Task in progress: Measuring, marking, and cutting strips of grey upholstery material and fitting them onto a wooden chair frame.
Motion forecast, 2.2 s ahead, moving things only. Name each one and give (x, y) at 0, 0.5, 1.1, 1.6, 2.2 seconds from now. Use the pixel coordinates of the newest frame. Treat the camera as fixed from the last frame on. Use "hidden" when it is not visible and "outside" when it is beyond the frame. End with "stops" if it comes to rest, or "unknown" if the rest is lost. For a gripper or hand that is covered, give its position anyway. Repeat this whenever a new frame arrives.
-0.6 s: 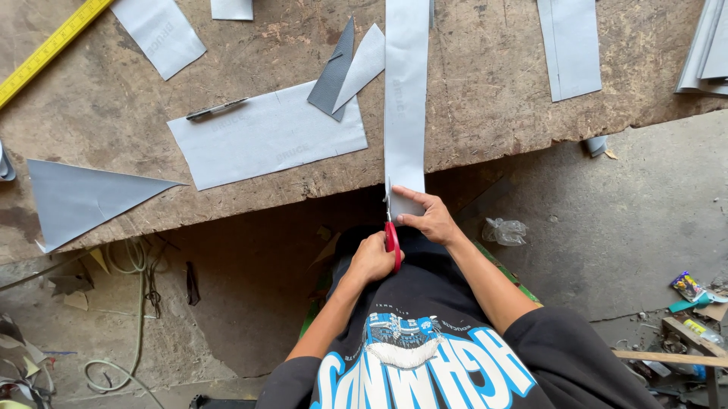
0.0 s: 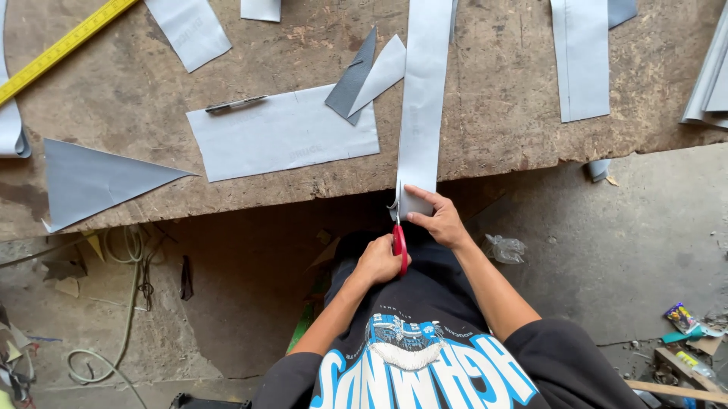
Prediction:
long light grey upholstery strip: (424, 97) (425, 101) (423, 103) (426, 101) (427, 115)

